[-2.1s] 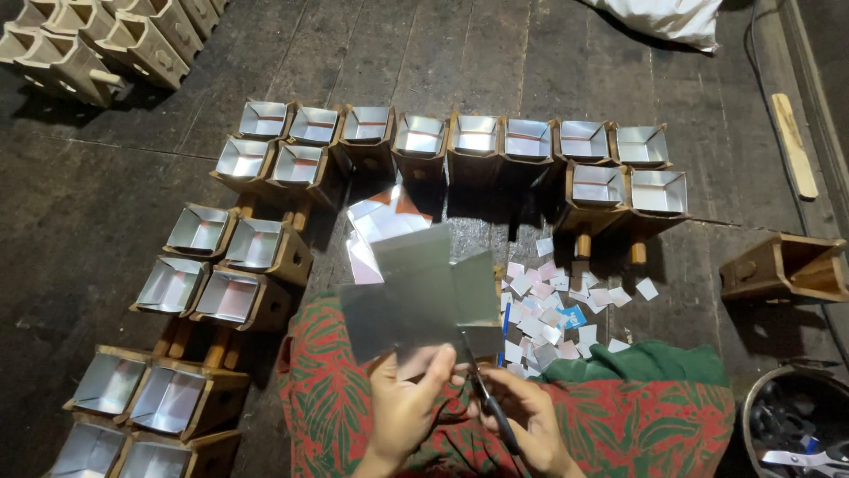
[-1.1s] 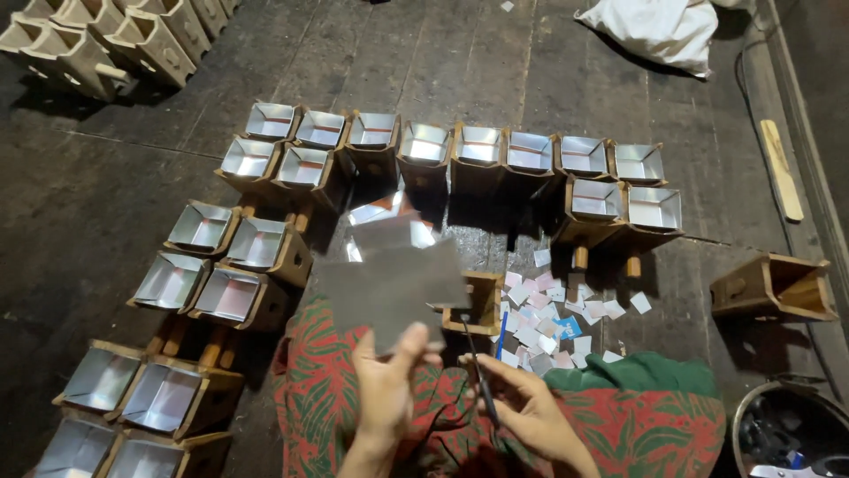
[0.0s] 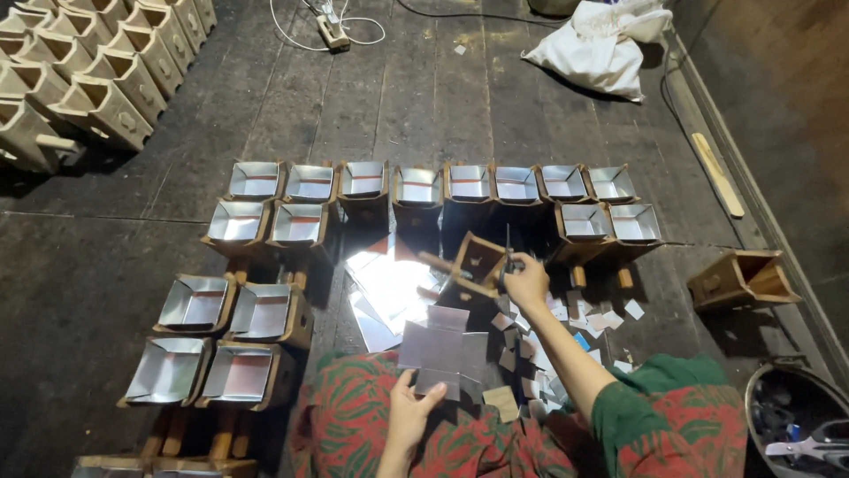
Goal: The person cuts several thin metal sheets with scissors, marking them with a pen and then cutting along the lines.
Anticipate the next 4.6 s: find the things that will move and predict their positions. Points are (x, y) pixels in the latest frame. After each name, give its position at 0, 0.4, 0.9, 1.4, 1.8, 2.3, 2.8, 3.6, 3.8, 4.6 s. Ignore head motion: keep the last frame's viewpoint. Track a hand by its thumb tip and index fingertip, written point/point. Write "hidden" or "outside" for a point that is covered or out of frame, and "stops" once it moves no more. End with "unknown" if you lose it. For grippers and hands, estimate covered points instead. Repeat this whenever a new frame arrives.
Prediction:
cross-cut metal sheet: (443, 352) (453, 354) (451, 352) (444, 342) (452, 337) (452, 337) (453, 335) (453, 339) (454, 340) (450, 347)
black-handled scissors: (509, 260) (519, 275) (529, 306) (539, 334) stops
wooden holder with peg: (476, 270) (460, 256) stops
small square wooden block: (500, 404) (500, 404) (500, 404) (500, 404) (500, 404) (500, 404) (467, 321) (471, 329) (469, 332) (458, 346)
left hand: (444, 384)/(432, 367) (441, 379)/(432, 357) (427, 362)/(425, 337) (420, 368)/(417, 331) (441, 374)/(424, 336) (449, 375)/(426, 336) (457, 371)/(432, 337) (456, 363)/(447, 330) stops
right hand: (497, 274)/(503, 260) (517, 290)/(519, 273) (534, 345)/(543, 337) (476, 414)/(468, 389) (477, 338)/(485, 323) (476, 323)/(475, 311) (475, 337)/(472, 327) (479, 343)/(473, 328) (479, 342)/(474, 328) (461, 336)/(463, 335)

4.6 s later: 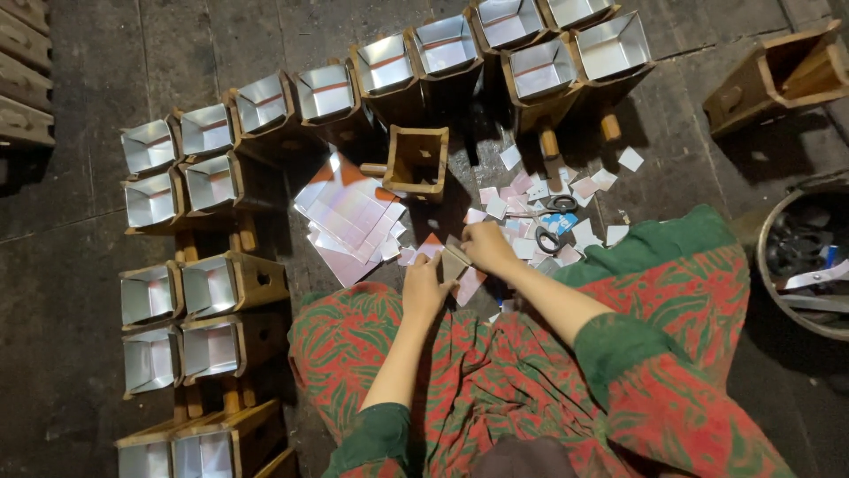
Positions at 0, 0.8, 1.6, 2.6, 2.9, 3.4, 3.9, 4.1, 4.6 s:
cross-cut metal sheet: (451, 263) (443, 256) (442, 268) (444, 271) (444, 271) (441, 274) (433, 278) (437, 274) (434, 265)
small square wooden block: (452, 267) (442, 262) (441, 281) (438, 276) (438, 277) (436, 277) (434, 278) (433, 278) (428, 270)
left hand: (454, 283)/(438, 252) (427, 269)/(387, 252) (425, 272)/(397, 260) (447, 294)/(425, 267) (446, 296)/(423, 269) (446, 298)/(425, 277) (436, 293)/(424, 279) (442, 296)/(424, 279) (439, 288)/(417, 271)
right hand: (462, 248)/(464, 245) (466, 248)/(445, 230) (457, 245)/(456, 244) (462, 253)/(451, 239) (461, 256)/(453, 244) (459, 258)/(455, 251) (445, 287)/(441, 281) (444, 266)/(439, 257) (448, 260)/(450, 246)

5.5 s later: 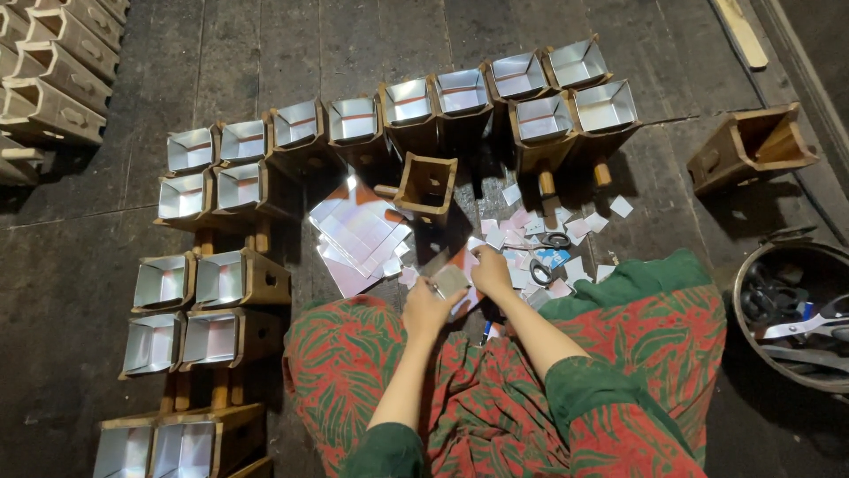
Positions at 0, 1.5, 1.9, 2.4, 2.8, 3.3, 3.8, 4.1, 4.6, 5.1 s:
cross-cut metal sheet: (456, 281) (448, 290) (455, 286) (437, 280) (450, 282) (455, 284) (454, 284) (456, 286) (451, 281) (440, 264)
small square wooden block: (448, 281) hidden (452, 289) (431, 286) (446, 289) (452, 290) (452, 290) (453, 291) (452, 288) hidden
left hand: (467, 294)/(433, 286) (453, 300)/(443, 282) (459, 303)/(440, 281) (448, 286)/(423, 281) (461, 300)/(441, 281) (458, 302)/(440, 277) (456, 302)/(439, 278) (456, 303)/(440, 277) (456, 300)/(440, 274) (435, 277)/(410, 270)
right hand: (476, 264)/(474, 252) (455, 288)/(448, 284) (468, 264)/(466, 266) (455, 285)/(454, 267) (469, 270)/(465, 258) (471, 273)/(464, 262) (469, 273)/(461, 261) (468, 272)/(463, 261) (459, 267)/(458, 263) (470, 260)/(469, 254)

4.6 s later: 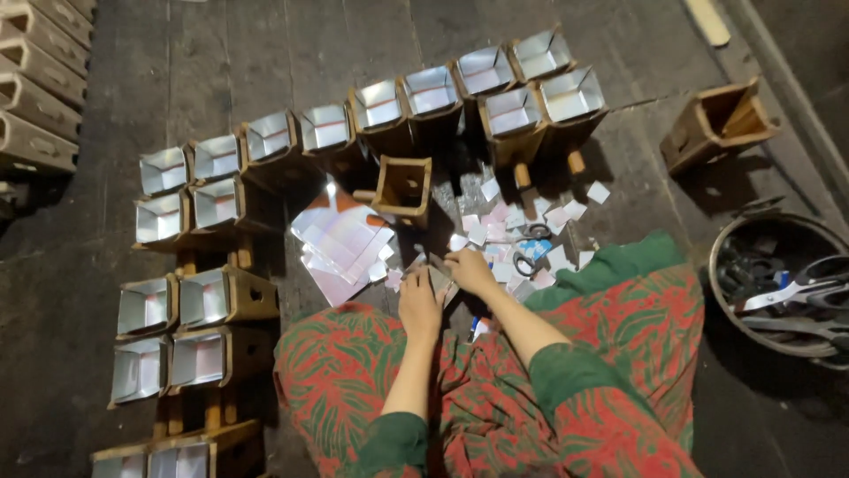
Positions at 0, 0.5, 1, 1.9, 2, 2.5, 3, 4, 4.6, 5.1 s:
cross-cut metal sheet: (438, 276) (425, 260) (422, 256) (424, 270) (444, 275) (407, 199) (414, 204) (408, 199) (421, 190) (427, 187)
wooden holder with peg: (402, 194) (402, 194) (402, 194) (402, 194) (402, 194) (402, 194) (402, 194) (411, 215) (421, 205) (427, 202)
left hand: (443, 295)/(426, 271) (421, 274)/(396, 269) (409, 275)/(403, 269) (436, 286)/(421, 277) (452, 297)/(433, 274) (446, 280)/(442, 266) (433, 274)/(439, 269) (456, 275)/(457, 271) (451, 272)/(458, 269) (465, 275)/(472, 278)
right hand: (444, 262)/(444, 258) (454, 254)/(453, 249) (446, 245)/(437, 238) (419, 259)/(434, 236) (434, 256)/(458, 238) (404, 235)/(398, 167) (434, 220)/(386, 195) (416, 233)/(398, 172) (402, 243)/(417, 237) (426, 195)/(421, 222)

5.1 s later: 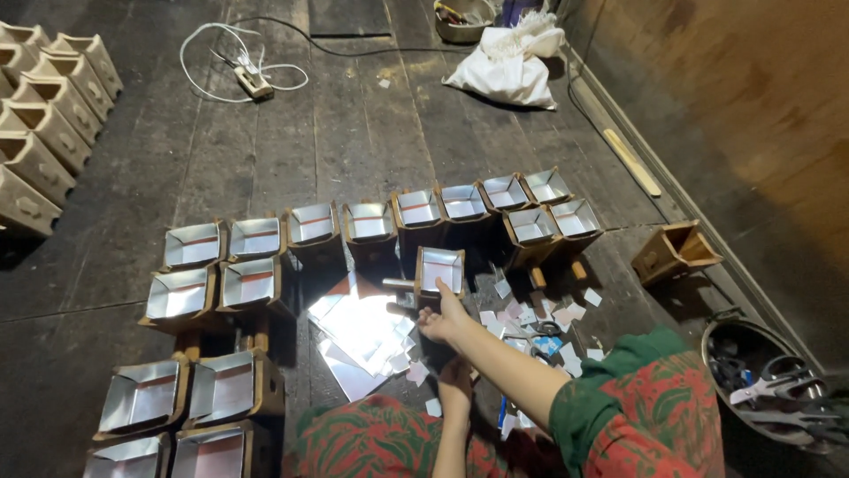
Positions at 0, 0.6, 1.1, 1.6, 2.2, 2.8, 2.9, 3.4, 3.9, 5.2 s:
cross-cut metal sheet: (440, 271) (475, 258) (484, 235) (496, 219) stops
wooden holder with peg: (439, 284) (475, 272) (484, 246) (496, 230) stops
wooden holder with peg: (674, 254) (674, 254) (674, 254) (674, 254) (674, 254) (674, 254) (674, 254) (674, 254) (659, 245) (652, 183)
left hand: (464, 358)/(470, 362) (468, 372)/(470, 365) (459, 373)/(459, 367) (451, 374)/(452, 367) (450, 375)/(448, 367) (444, 380)/(444, 373) (444, 380)/(444, 375) (437, 386)/(434, 378) (448, 370)/(442, 366) (414, 335)/(411, 327)
right hand: (437, 278)/(425, 305) (495, 256)/(505, 262) (505, 256)/(499, 230) (471, 283)/(477, 295) (463, 289)/(467, 295) (452, 299)/(453, 293) (455, 290)/(456, 287) (552, 234)/(551, 231) (649, 255)/(656, 251) (664, 225)/(669, 221)

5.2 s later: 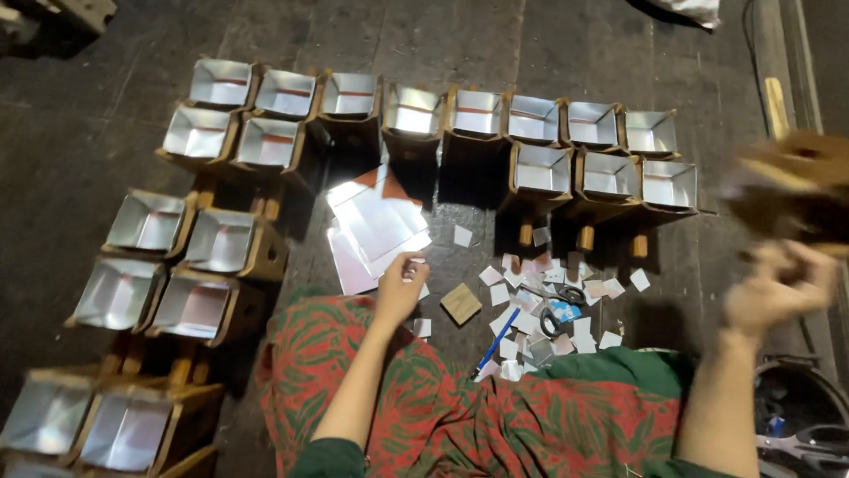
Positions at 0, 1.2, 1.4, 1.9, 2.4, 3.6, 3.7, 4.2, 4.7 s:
wooden holder with peg: (793, 193) (495, 283) (504, 283) (489, 278) (482, 272) (473, 294) (469, 298) (480, 300) (480, 300)
square metal sheet: (382, 223) (382, 223) (382, 223) (382, 223) (382, 223) (400, 226) (401, 228) (416, 223) (426, 231)
left hand: (424, 268)/(425, 259) (433, 281)/(437, 288) (464, 299)/(462, 300) (504, 333)/(474, 315) (394, 249)/(369, 229) (393, 270)/(354, 222) (394, 277)/(352, 223) (386, 236)/(374, 224) (365, 223)/(355, 221)
right hand: (776, 250)/(785, 249) (495, 352)/(510, 342) (489, 325)/(485, 308) (520, 300)/(511, 273) (510, 280)/(512, 248) (500, 297)/(499, 277) (495, 305)/(499, 283) (536, 333)/(528, 330) (535, 336)/(529, 344)

